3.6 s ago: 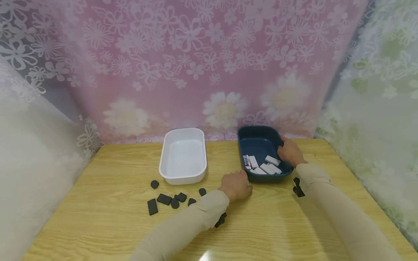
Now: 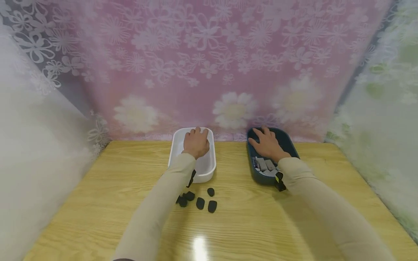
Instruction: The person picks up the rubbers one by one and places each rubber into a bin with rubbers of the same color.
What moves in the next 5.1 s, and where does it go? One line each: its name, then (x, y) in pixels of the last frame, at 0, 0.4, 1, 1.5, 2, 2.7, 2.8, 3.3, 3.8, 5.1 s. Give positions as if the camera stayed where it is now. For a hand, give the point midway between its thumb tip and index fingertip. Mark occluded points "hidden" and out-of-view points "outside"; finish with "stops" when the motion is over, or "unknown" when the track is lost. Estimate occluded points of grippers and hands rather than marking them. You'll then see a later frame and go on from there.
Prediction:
black rounded-square eraser: (212, 206) (212, 206) (212, 206) (212, 206) (212, 206) (213, 204) (212, 204) (201, 163) (200, 164) (205, 174)
left hand: (212, 135) (193, 137) (178, 147) (179, 149) stops
right hand: (256, 134) (231, 136) (220, 139) (223, 147) (215, 196) (214, 205) (214, 204) (202, 165) (202, 166) (214, 175)

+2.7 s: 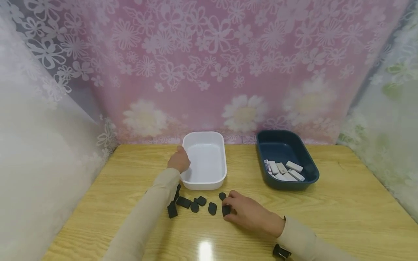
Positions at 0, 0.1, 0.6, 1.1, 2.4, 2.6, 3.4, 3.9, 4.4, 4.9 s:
black rounded-square eraser: (226, 210) (225, 210) (212, 167) (210, 169) (217, 178) stops
small round black eraser: (222, 196) (222, 196) (222, 196) (222, 196) (222, 196) (222, 196) (225, 197) (221, 178) (205, 169) (204, 176)
right hand: (227, 211) (227, 209) (214, 170) (213, 170) (227, 180) (230, 195) (227, 198) (222, 182) (207, 173) (208, 181)

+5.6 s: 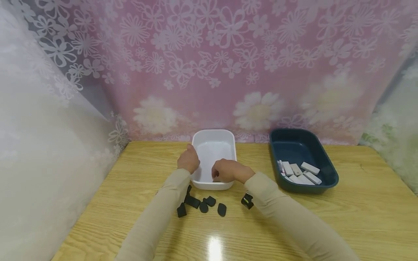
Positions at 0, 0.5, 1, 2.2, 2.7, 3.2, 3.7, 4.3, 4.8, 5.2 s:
black oval eraser: (221, 210) (221, 210) (221, 210) (219, 194) (213, 170) (211, 176) (211, 178) stops
right hand: (218, 180) (224, 182) (226, 210) (220, 195) (215, 173) (214, 180) (214, 181) (222, 154) (236, 143) (238, 146)

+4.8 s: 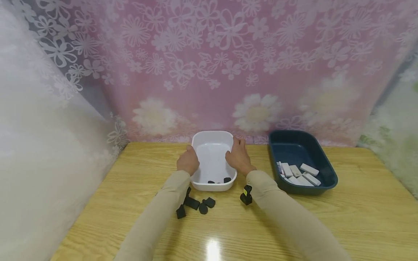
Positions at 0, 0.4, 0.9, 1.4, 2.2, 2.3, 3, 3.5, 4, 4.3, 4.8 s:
black hexagonal eraser: hidden hidden (182, 186) (182, 186) (181, 184) (181, 184) (186, 158) (207, 163) (213, 170) stops
left hand: (197, 155) (196, 152) (188, 163) (185, 183) (189, 185) (189, 185) (195, 160) (215, 165) (217, 172) (218, 174) (221, 166)

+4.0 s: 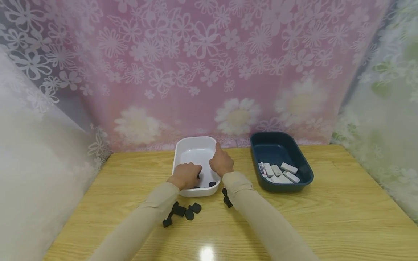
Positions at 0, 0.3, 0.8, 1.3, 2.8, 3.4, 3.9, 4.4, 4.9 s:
black rectangular eraser: (166, 218) (166, 218) (166, 218) (166, 218) (167, 214) (164, 211) (169, 174) (189, 169) hidden
left hand: (202, 178) (203, 179) (205, 171) (183, 166) (173, 213) (169, 210) (175, 175) (193, 170) (198, 181)

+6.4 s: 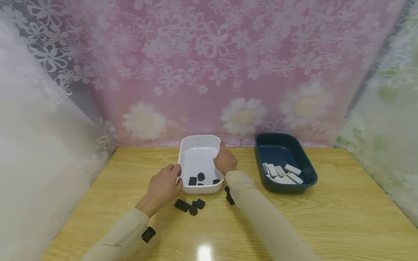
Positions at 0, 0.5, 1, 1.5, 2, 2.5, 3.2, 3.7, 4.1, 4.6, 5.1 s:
black rectangular eraser: (182, 205) (182, 205) (186, 207) (185, 207) (167, 179) (180, 156) hidden hidden hidden (192, 172) (192, 172)
left hand: (184, 178) (184, 199) (187, 200) (188, 201) (174, 180) (188, 157) (200, 163) (198, 169) (198, 163) (187, 181) (198, 208)

